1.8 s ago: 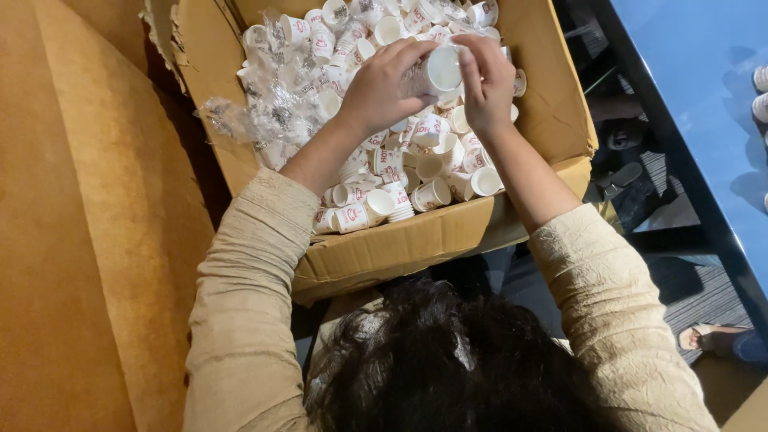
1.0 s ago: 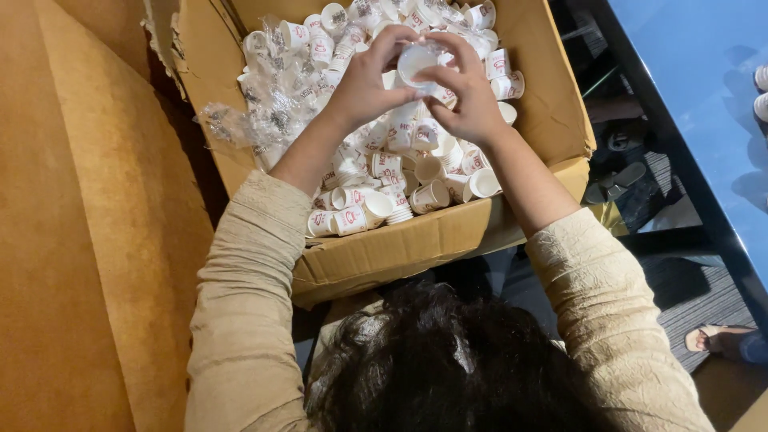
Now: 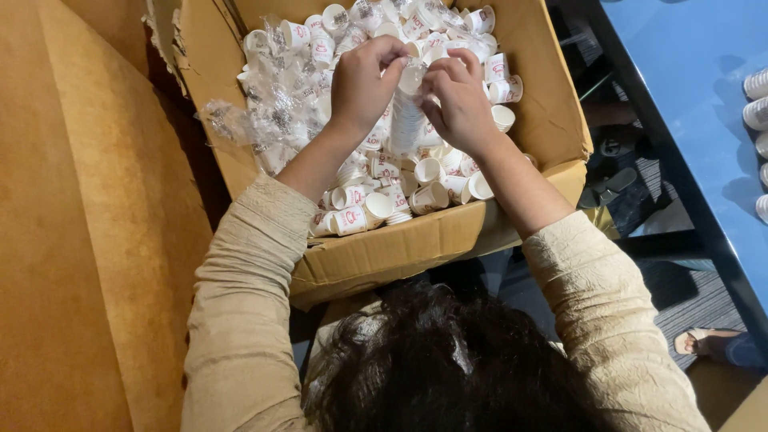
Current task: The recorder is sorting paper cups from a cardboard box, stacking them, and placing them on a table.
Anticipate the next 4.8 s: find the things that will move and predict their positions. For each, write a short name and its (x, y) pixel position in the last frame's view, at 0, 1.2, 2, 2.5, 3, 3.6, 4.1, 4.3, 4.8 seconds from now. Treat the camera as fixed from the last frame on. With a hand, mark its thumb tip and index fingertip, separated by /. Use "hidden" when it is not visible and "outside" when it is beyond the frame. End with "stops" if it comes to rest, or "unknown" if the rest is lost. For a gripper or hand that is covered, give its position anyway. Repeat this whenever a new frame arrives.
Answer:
sleeved stack of paper cups: (408, 108) (408, 126) (649, 106) outside outside outside outside outside outside
left hand: (406, 62)/(405, 48) (421, 120)/(421, 79) (643, 131)/(655, 89) outside outside outside outside outside outside
right hand: (417, 103)/(425, 86) (422, 109)/(429, 89) (641, 122)/(694, 89) outside outside outside outside outside outside

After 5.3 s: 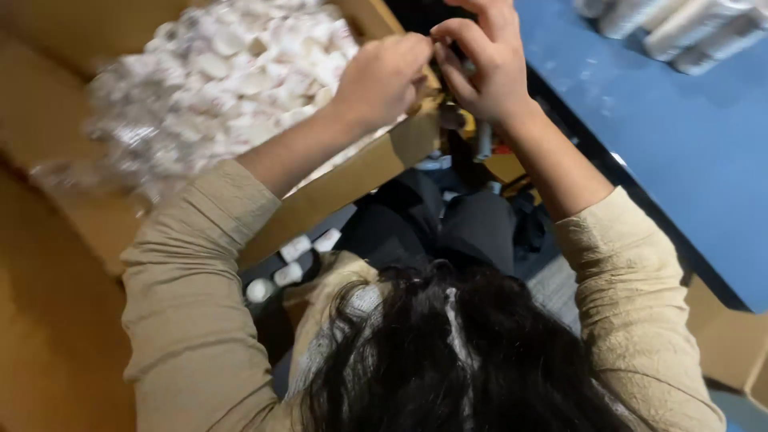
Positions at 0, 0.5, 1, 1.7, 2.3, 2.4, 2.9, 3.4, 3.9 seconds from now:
left hand: (424, 78)/(436, 49) (273, 101)/(280, 100) (318, 130)/(304, 88) (323, 126)/(323, 82) (347, 133)/(325, 90) (350, 138)/(328, 89) (335, 138)/(328, 95) (340, 139)/(332, 84) (337, 139)/(334, 100)
right hand: (452, 48)/(450, 32) (320, 90)/(317, 86) (366, 107)/(382, 81) (343, 126)/(353, 108) (351, 110)/(345, 91) (345, 118)/(340, 93) (365, 137)/(346, 105) (341, 105)/(351, 108) (372, 103)/(368, 80)

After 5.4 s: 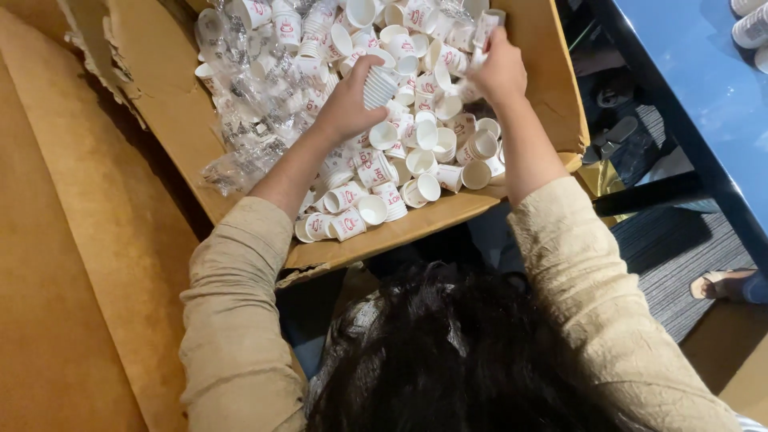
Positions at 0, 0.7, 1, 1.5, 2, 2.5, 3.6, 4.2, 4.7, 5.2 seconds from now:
tall stack of paper cups: (379, 88) (381, 75) (367, 72) (377, 80) (369, 66) (372, 75) (404, 76) (439, 32) (459, 15) (419, 17)
clear plastic sleeve: hidden hidden hidden hidden hidden hidden hidden (272, 46) (309, 0) (371, 28)
few nested paper cups: hidden hidden hidden hidden (433, 90) (441, 56) (402, 119) hidden hidden hidden
left hand: (382, 108)/(377, 60) (385, 107)/(384, 46) (369, 99)/(362, 43) (376, 108)/(380, 56) (366, 96)/(363, 40) (369, 104)/(373, 48) (382, 53)/(389, 26) (290, 66)/(287, 58) (326, 14)/(319, 12) (384, 42)/(384, 39)
right hand: (473, 76)/(490, 49) (428, 89)/(421, 66) (443, 114)/(433, 85) (432, 76)/(419, 68) (439, 141)/(424, 108) (456, 63)/(452, 67) (390, 115)/(427, 18) (413, 65)/outside (425, 41)/outside (407, 42)/outside

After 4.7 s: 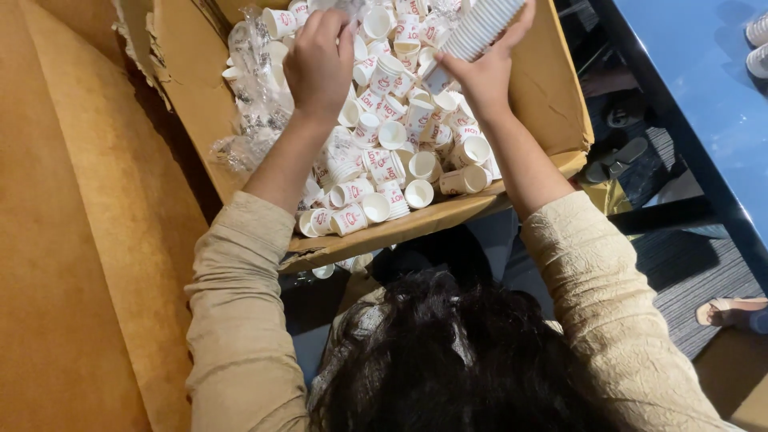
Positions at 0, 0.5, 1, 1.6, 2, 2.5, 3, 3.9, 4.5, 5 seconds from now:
tall stack of paper cups: (476, 34) (439, 35) (498, 15) (469, 19) (427, 34) (406, 67) (402, 104) (412, 82) (414, 62) (405, 54)
clear plastic sleeve: (334, 17) (391, 45) (416, 56) (402, 71) (402, 52) (406, 67) (402, 102) (417, 71) (409, 53) (400, 46)
left hand: (349, 30)/(342, 28) (404, 57)/(404, 54) (404, 47)/(405, 51) (419, 108)/(402, 41) (407, 76)/(389, 31) (417, 76)/(410, 37) (409, 77)/(415, 54) (411, 78)/(423, 67) (391, 42)/(382, 35) (371, 20)/(359, 25)
right hand: (443, 58)/(530, 3) (426, 58)/outside (455, 32)/outside (427, 51)/outside (457, 33)/(471, 15) (384, 112)/(400, 93) (392, 114)/(390, 83) (439, 36)/(443, 53) (403, 85)/(418, 24) (403, 75)/(412, 42)

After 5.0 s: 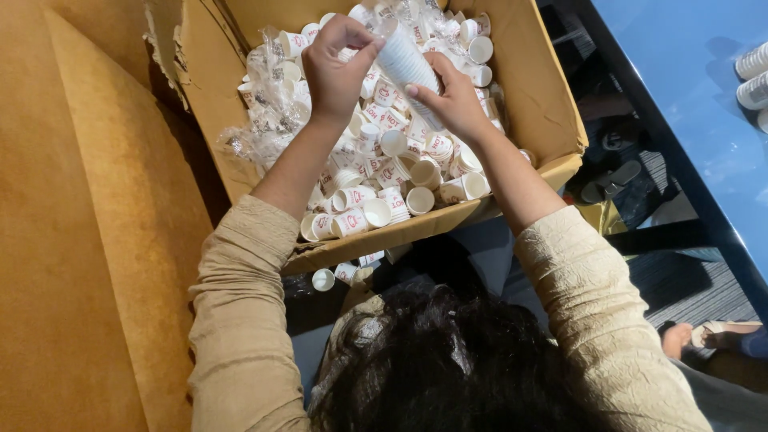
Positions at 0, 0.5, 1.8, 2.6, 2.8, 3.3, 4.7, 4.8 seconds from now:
tall stack of paper cups: (410, 72) (395, 73) (408, 130) (408, 110) (419, 109) (407, 85) (393, 98) (392, 102)
clear plastic sleeve: (406, 65) (388, 69) (408, 124) (408, 107) (419, 108) (411, 83) (393, 98) (392, 102)
left hand: (379, 40)/(367, 45) (323, 4)/(315, 17) (406, 67)/(404, 54) (421, 115)/(421, 84) (425, 122)/(431, 71) (404, 119)/(396, 67) (411, 109)/(398, 83) (408, 114)/(401, 90)
right hand: (408, 91)/(417, 61) (404, 111)/(408, 69) (401, 121)/(400, 66) (418, 92)/(417, 69) (419, 92)/(423, 78) (432, 71)/(446, 49) (404, 110)/(402, 93) (403, 114)/(402, 98)

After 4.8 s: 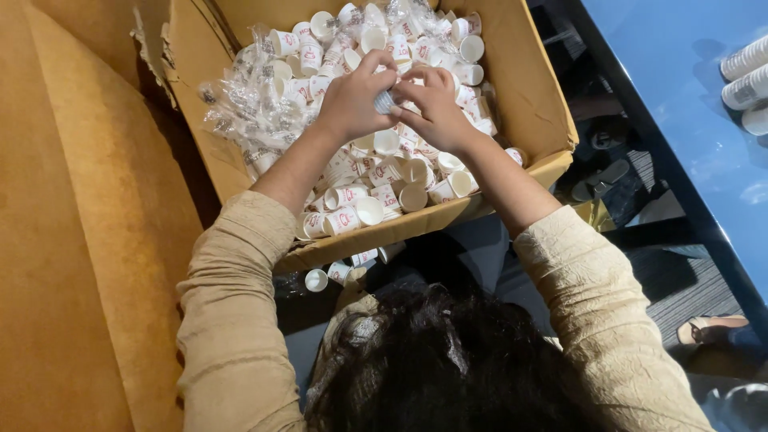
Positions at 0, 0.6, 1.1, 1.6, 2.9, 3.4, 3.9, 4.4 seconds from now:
tall stack of paper cups: (384, 102) (472, 71) outside outside hidden hidden hidden hidden
clear plastic sleeve: (384, 102) (472, 71) outside outside hidden hidden hidden hidden
short stack of paper cups: hidden hidden hidden hidden (369, 100) (375, 105) (351, 121) (348, 139)
left hand: (400, 115)/(393, 90) (471, 1)/(447, 12) (732, 111)/(721, 101) outside (358, 153)/(366, 122) (376, 132)/(359, 98) (348, 133)/(349, 100) (335, 156)/(339, 138)
right hand: (395, 114)/(394, 98) (500, 136)/(527, 57) (758, 142)/outside outside (389, 142)/(380, 114) (391, 129)/(383, 125) (376, 173)/(371, 150) (384, 140)/(386, 135)

